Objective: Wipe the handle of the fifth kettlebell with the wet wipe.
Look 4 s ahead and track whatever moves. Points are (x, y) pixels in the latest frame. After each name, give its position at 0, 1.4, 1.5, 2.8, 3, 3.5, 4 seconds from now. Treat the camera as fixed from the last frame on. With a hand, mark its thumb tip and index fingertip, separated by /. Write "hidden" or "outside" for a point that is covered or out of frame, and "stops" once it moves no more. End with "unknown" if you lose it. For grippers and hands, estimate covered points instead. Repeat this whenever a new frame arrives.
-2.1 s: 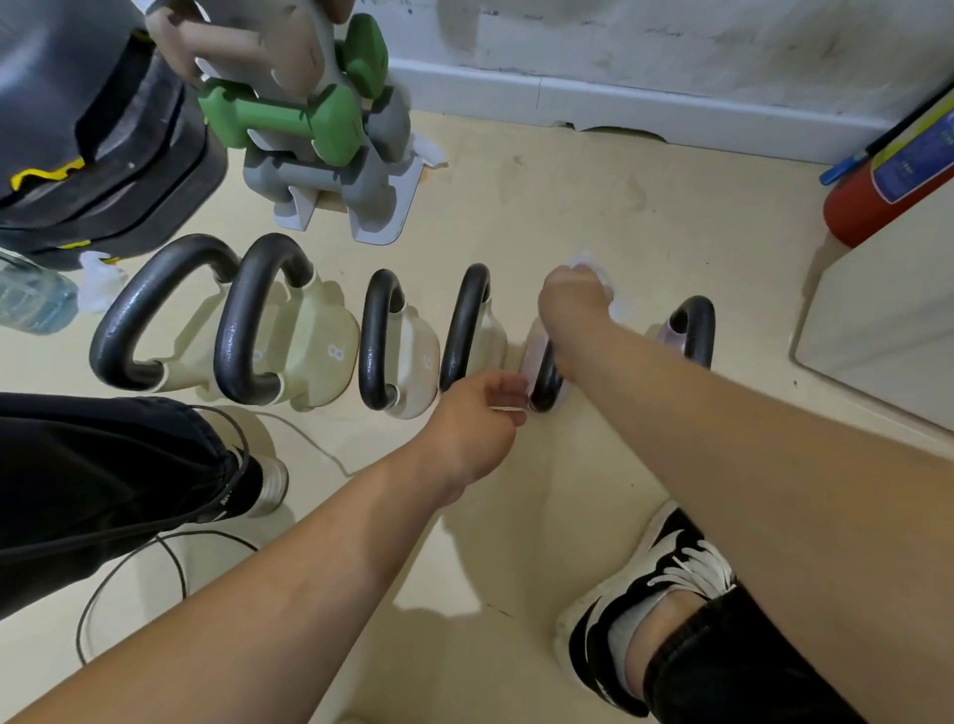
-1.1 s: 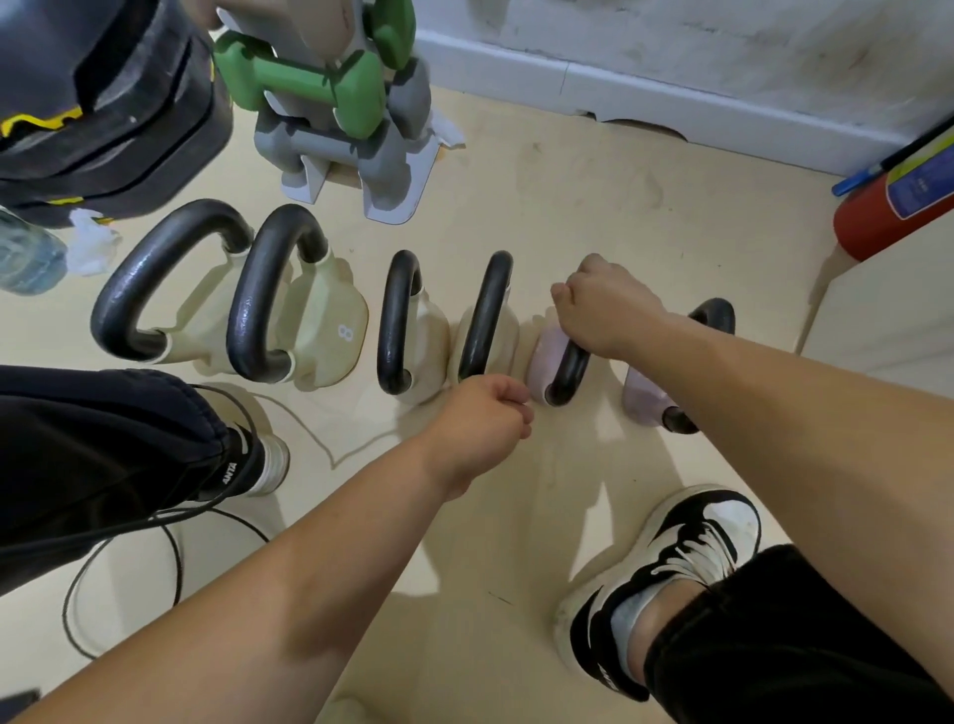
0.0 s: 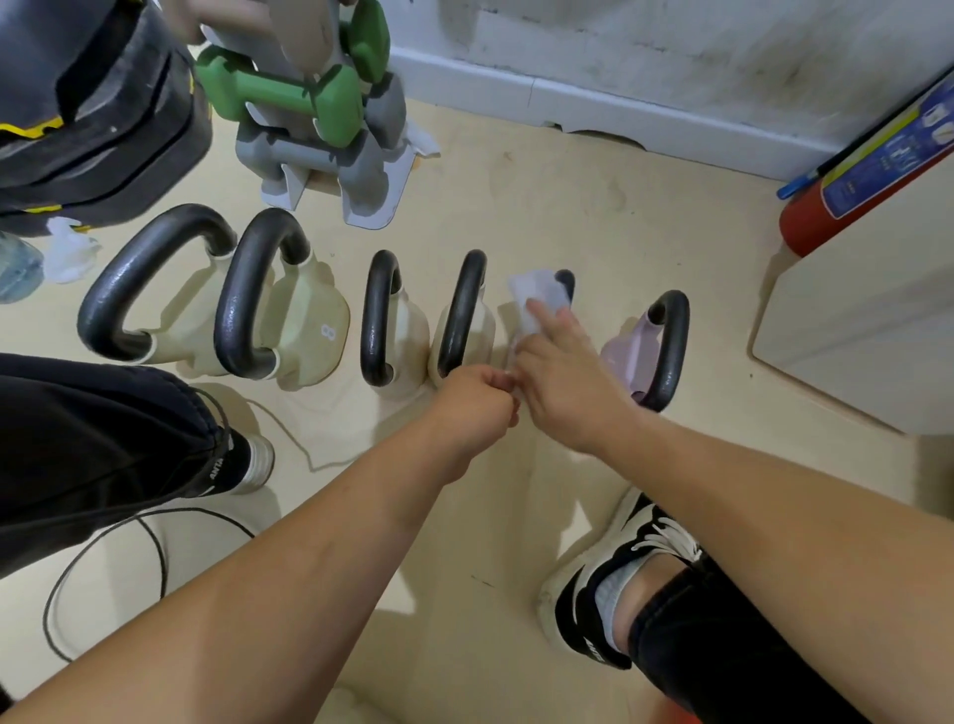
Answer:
white wet wipe: (537, 296) (523, 328) (550, 295) (541, 388) (576, 336) (525, 325) (529, 356)
left hand: (501, 416)/(523, 405) (501, 383)/(512, 352) (497, 391)/(520, 368) (534, 376)/(522, 377) (503, 378)/(495, 371) (508, 358)/(506, 348) (547, 340)/(553, 341)
right hand: (526, 376)/(524, 381) (556, 320)/(550, 318) (548, 294)/(556, 281) (581, 342)/(583, 347) (629, 306)/(627, 305) (545, 330)/(552, 274) (542, 309)/(530, 320)

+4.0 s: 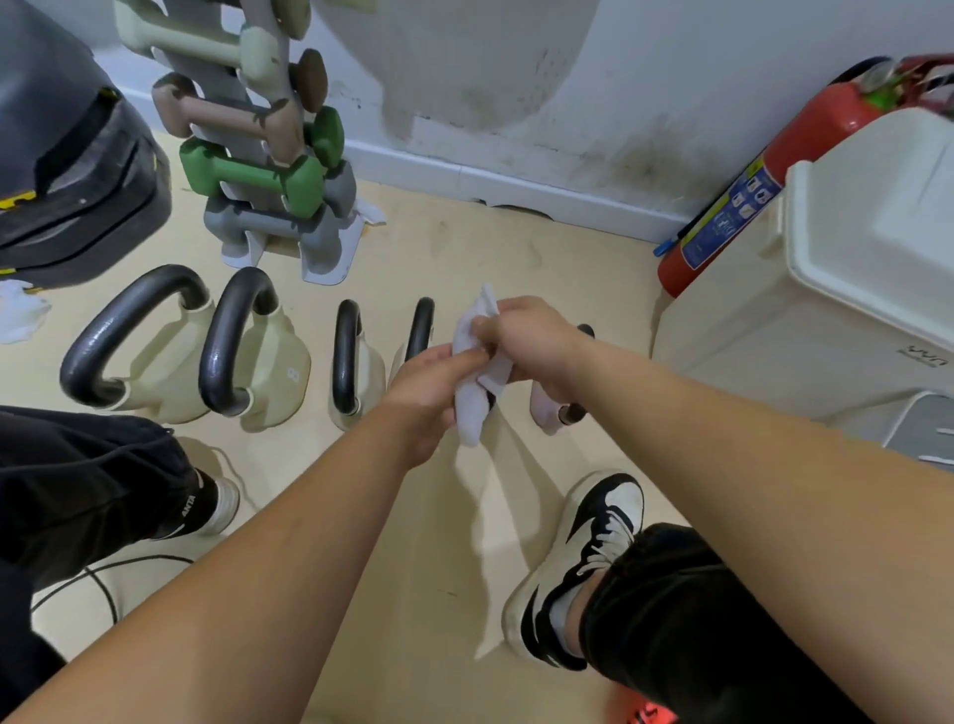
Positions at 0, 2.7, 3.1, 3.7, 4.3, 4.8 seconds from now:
white wet wipe: (477, 370) hidden (595, 335) (590, 339) (587, 362) (587, 332)

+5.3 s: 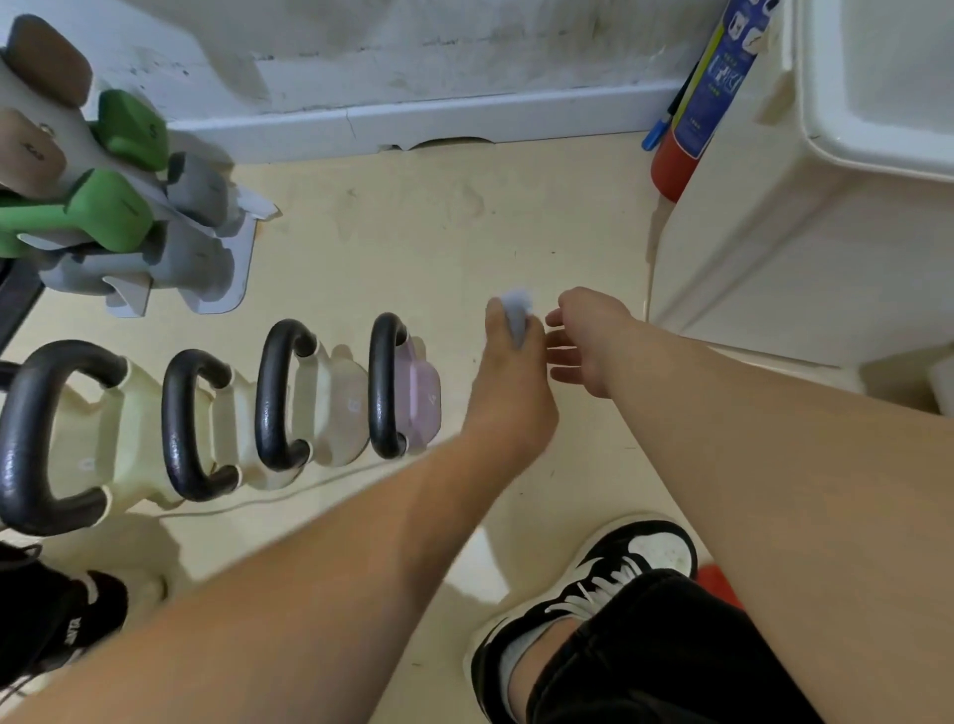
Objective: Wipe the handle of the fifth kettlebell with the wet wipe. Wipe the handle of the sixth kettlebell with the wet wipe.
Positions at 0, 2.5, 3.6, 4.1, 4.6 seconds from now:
white wet wipe: (516, 312) (493, 353) (517, 295) (475, 334) (490, 383)
left hand: (529, 392)/(527, 329) (459, 454)/(471, 410) (432, 460)/(450, 424) (432, 471)/(445, 438) (429, 482)/(445, 446)
right hand: (561, 316)/(541, 326) (515, 308)/(512, 320) (476, 385)/(507, 361) (484, 344)/(496, 319) (519, 341)/(514, 350)

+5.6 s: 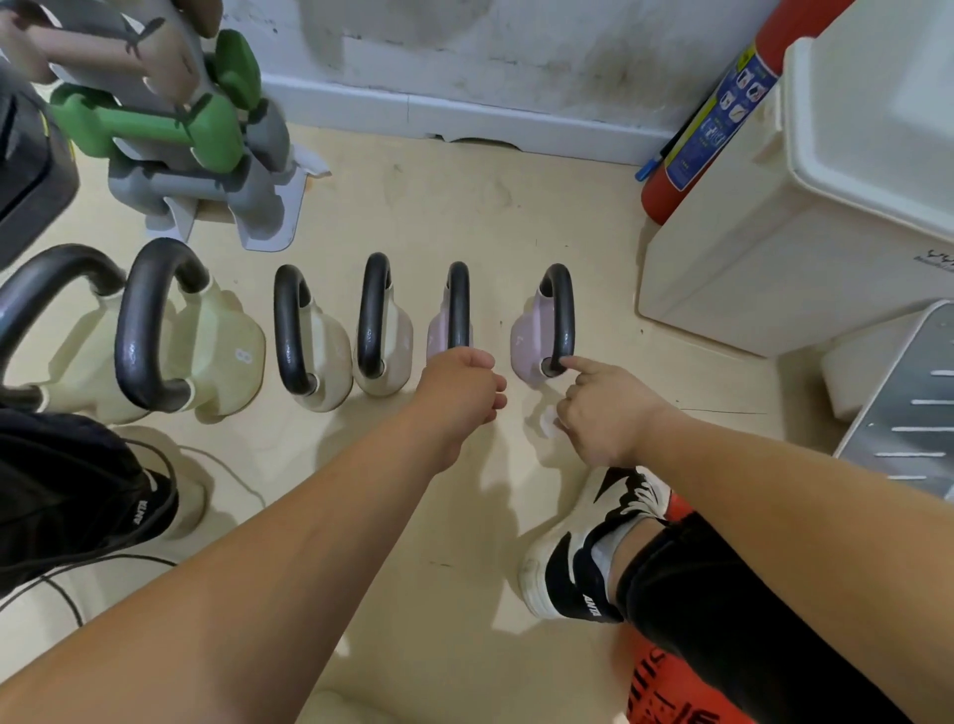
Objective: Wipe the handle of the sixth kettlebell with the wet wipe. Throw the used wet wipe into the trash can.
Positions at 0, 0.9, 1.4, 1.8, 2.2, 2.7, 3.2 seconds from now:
white wet wipe: (555, 425) (465, 291) (435, 370) (476, 336) (532, 273) (900, 108) outside
white trash can swing lid: (888, 112) (888, 112) (888, 112) (888, 112) (888, 112) (888, 112) outside
left hand: (486, 382)/(493, 365) (474, 377)/(487, 366) (432, 330)/(445, 340) (447, 350)/(467, 306) (499, 258)/(523, 241) (925, 118)/(916, 88) outside
right hand: (573, 419)/(586, 430) (487, 246)/(478, 259) (442, 333)/(443, 345) (504, 319)/(505, 339) (539, 181)/(554, 218) outside outside

